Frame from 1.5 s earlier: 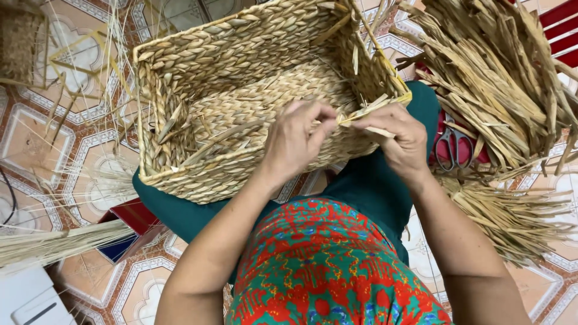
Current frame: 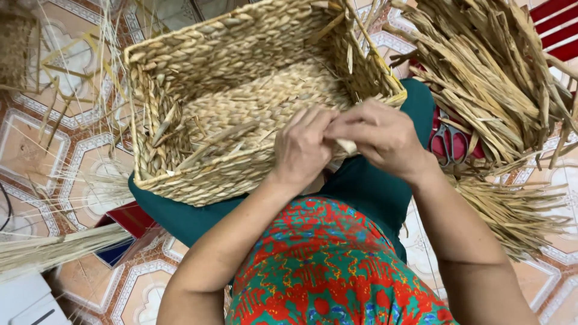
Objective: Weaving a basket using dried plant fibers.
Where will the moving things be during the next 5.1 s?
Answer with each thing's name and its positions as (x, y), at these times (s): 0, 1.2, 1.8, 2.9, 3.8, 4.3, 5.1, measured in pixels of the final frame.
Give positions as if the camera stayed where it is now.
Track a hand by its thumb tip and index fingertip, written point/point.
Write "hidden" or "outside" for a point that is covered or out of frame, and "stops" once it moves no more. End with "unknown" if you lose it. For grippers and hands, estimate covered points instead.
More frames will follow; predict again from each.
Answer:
flat dried fiber strand: (345, 144) (332, 98) (332, 108) (334, 106) (335, 109) (338, 114) (359, 124)
left hand: (331, 130)/(330, 121) (339, 117)/(326, 110) (339, 123)/(322, 108) (337, 112)/(325, 111) (337, 113)/(323, 107) (330, 113)/(325, 118) (327, 126)/(333, 114)
right hand: (347, 131)/(333, 130) (337, 88)/(334, 82) (336, 108)/(335, 99) (344, 111)/(341, 104) (342, 112)/(342, 105) (340, 125)/(348, 115) (365, 125)/(357, 120)

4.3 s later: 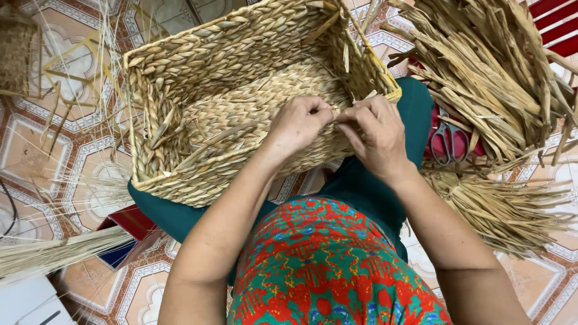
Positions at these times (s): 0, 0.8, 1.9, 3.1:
flat dried fiber strand: (337, 115) (358, 124) (341, 106) (339, 114)
left hand: (330, 114)/(324, 119) (326, 126)/(332, 114) (351, 120)/(339, 111) (345, 124)/(331, 106)
right hand: (339, 126)/(347, 115) (364, 125)/(356, 121) (349, 106)/(340, 95) (347, 112)/(347, 110)

